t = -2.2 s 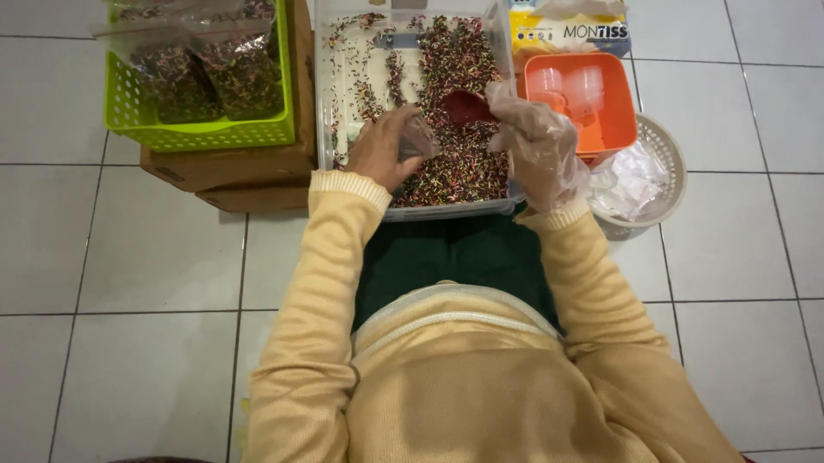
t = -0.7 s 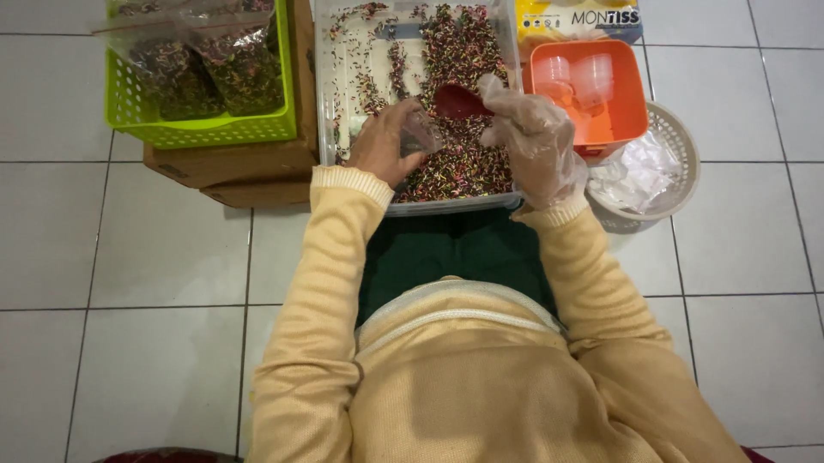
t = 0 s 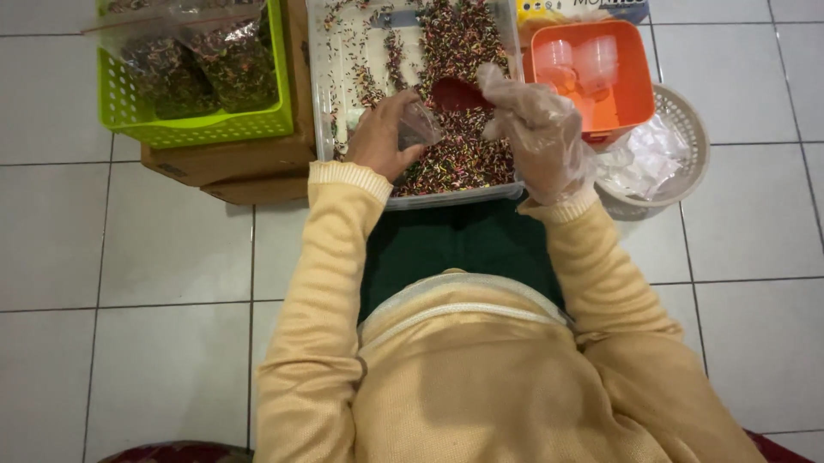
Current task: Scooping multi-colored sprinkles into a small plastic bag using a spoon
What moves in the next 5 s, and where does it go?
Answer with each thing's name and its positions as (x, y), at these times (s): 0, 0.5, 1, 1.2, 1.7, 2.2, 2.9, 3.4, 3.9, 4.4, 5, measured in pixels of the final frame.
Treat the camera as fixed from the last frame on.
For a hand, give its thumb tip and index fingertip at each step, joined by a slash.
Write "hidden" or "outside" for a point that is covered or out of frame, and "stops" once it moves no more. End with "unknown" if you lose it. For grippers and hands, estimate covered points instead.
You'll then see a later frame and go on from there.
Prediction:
dark red plastic spoon: (458, 95) (481, 110) (478, 106) (480, 111) (495, 100) (473, 99) (463, 103) (476, 115) (470, 96) (467, 102) (479, 85)
right hand: (497, 99)/(492, 90) (524, 99)/(506, 101) (510, 102)/(498, 100) (520, 100)/(502, 104) (528, 96)/(521, 98) (516, 92)/(505, 97) (505, 99)/(495, 96) (514, 105)/(496, 109) (520, 107)/(489, 95) (508, 97)/(495, 95) (503, 85)/(502, 89)

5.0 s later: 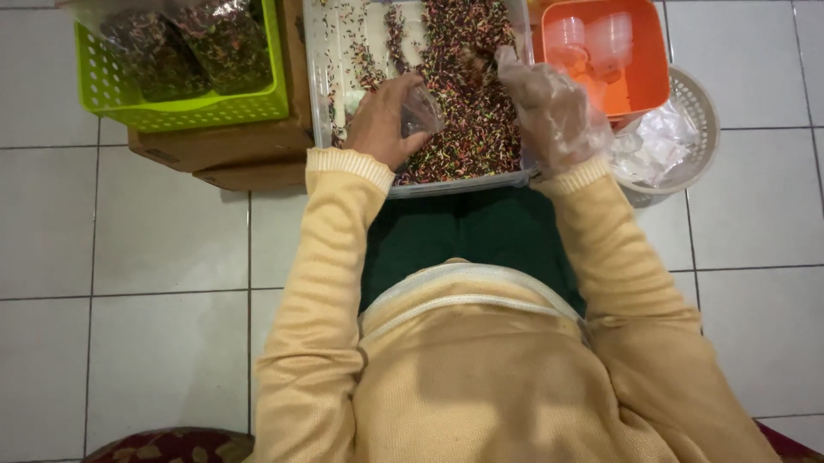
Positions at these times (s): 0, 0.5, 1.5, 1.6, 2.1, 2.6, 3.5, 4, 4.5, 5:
dark red plastic spoon: (484, 68) (489, 88) (489, 85) (479, 85) (495, 86) (484, 78) (481, 87) (485, 90) (476, 84) (488, 86)
left hand: (426, 141)/(419, 81) (426, 141)/(418, 81) (428, 145)/(421, 86) (428, 144)/(421, 85) (428, 143)/(420, 89) (426, 146)/(417, 88) (428, 143)/(418, 93) (425, 119)/(413, 85) (430, 134)/(423, 77) (434, 131)/(417, 49)
right hand: (510, 68)/(509, 72) (536, 81)/(513, 82) (532, 86)/(515, 76) (523, 86)/(505, 76) (534, 77)/(511, 74) (516, 83)/(515, 75) (517, 89)/(505, 80) (517, 94)/(505, 85) (529, 81)/(513, 77) (524, 87)/(511, 81)

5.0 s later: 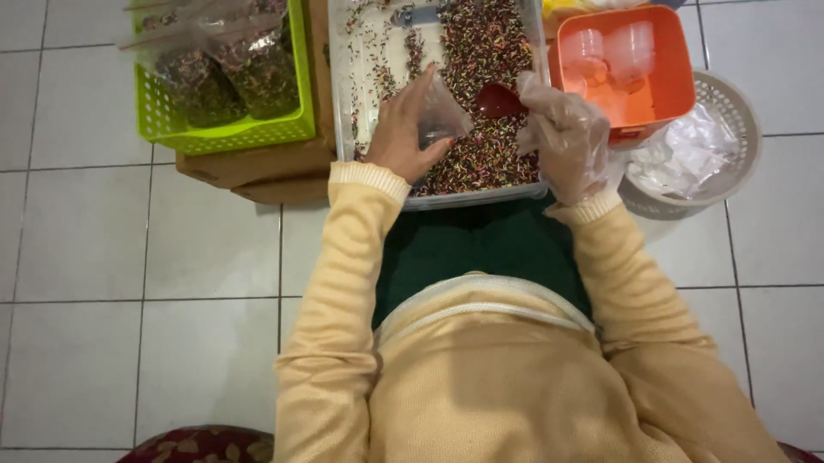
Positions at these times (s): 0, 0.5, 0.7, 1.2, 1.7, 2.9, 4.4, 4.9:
dark red plastic spoon: (500, 102) (504, 90) (512, 80) (508, 71) (489, 76) (484, 57) (465, 83) (494, 83)
left hand: (451, 146)/(432, 69) (392, 131)/(386, 144) (379, 156)/(379, 166) (351, 193)/(361, 195) (332, 244)/(367, 248) (433, 106)/(440, 111) (456, 133)/(448, 110) (451, 132)/(448, 109)
right hand: (536, 102)/(522, 97) (532, 100)/(527, 81) (546, 80)/(531, 78) (544, 68)/(530, 65) (525, 78)/(507, 75) (506, 79)/(502, 68) (503, 104)/(489, 98) (529, 85)/(513, 76)

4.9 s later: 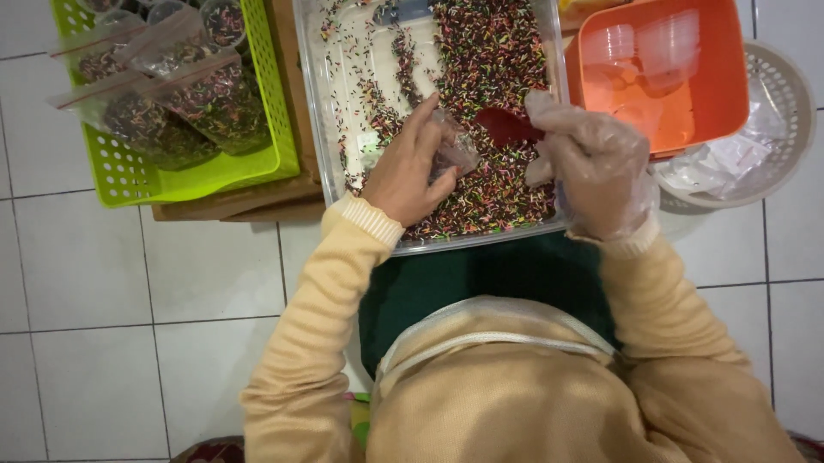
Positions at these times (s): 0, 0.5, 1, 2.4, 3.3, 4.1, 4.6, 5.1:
dark red plastic spoon: (503, 126) (495, 120) (493, 130) (494, 137) (519, 158) (506, 163) (506, 168) (499, 170)
left hand: (454, 170)/(448, 144) (442, 163)/(446, 156) (437, 161)/(442, 162) (418, 152)/(426, 154) (465, 189)/(445, 123) (457, 184)/(441, 126) stops
right hand: (546, 128)/(526, 119) (539, 135)/(528, 128) (530, 138)/(526, 130) (548, 152)/(529, 142) (568, 165)/(548, 162) (544, 168)/(536, 165) (564, 160)/(544, 171) (528, 174)/(534, 164)

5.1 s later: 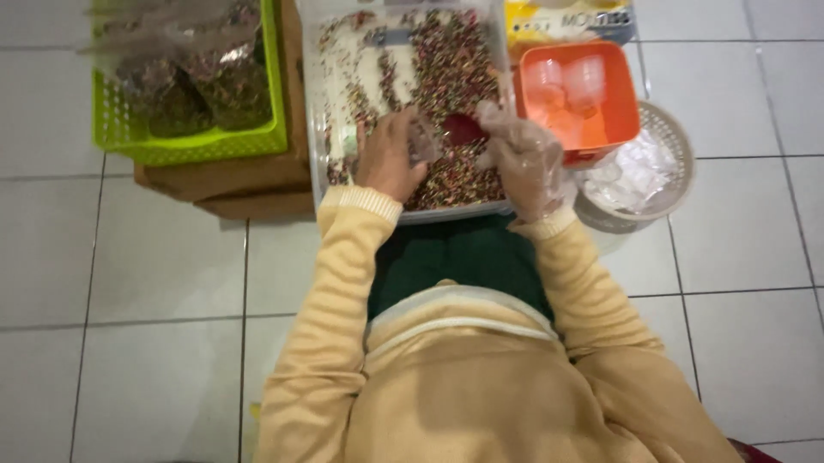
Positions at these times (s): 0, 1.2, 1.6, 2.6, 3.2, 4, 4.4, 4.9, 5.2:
right hand: (485, 133)/(490, 125) (500, 124)/(488, 118) (485, 128)/(477, 123) (497, 126)/(490, 124) (490, 129)/(483, 122) (501, 124)/(492, 119) (504, 128)/(494, 123) (489, 120)/(480, 112) (489, 123)/(475, 117)

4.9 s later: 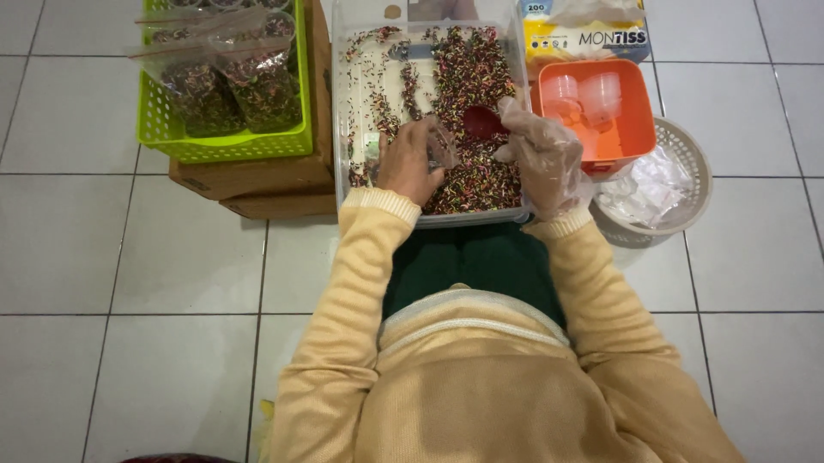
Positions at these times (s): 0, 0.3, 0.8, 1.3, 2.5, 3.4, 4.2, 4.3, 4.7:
dark red plastic spoon: (483, 122) (478, 136) (485, 118) (485, 141) (479, 125) (482, 119) (473, 127) (483, 122) (481, 139)

